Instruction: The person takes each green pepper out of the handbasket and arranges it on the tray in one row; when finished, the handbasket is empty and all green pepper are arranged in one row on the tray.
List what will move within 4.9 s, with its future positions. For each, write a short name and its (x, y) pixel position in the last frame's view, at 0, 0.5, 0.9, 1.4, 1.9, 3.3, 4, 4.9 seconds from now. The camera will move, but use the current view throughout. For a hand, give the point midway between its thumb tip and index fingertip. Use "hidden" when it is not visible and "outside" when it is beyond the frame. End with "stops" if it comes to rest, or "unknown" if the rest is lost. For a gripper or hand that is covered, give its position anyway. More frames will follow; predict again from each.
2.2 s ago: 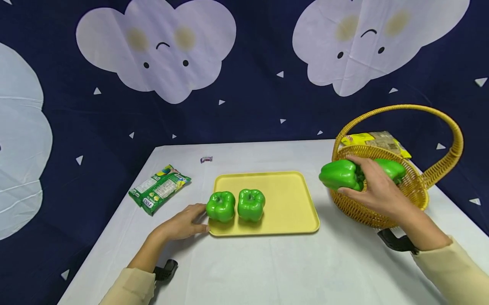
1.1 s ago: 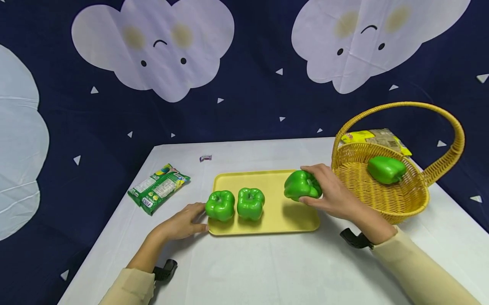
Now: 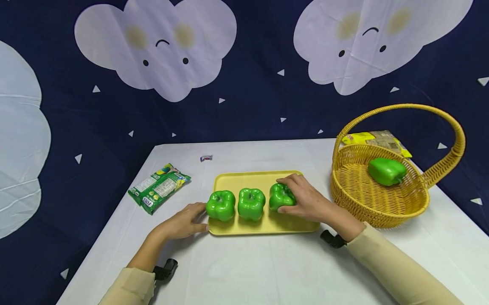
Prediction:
right hand: (278, 196) (275, 198) (273, 198) (275, 194) (292, 177) (343, 157) (362, 148) (375, 154)

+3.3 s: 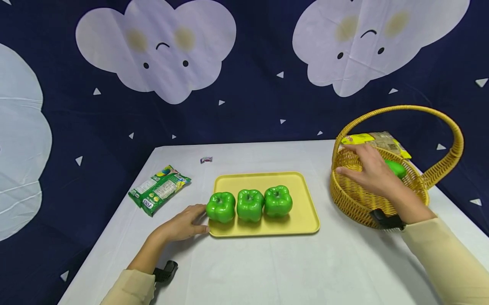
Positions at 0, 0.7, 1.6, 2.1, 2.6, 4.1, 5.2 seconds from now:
green bell pepper: (390, 170) (390, 170) (383, 172) (384, 173) (382, 173) (368, 171) (374, 152)
right hand: (343, 158) (361, 149) (374, 155) (375, 159) (379, 162) (368, 168) (377, 146)

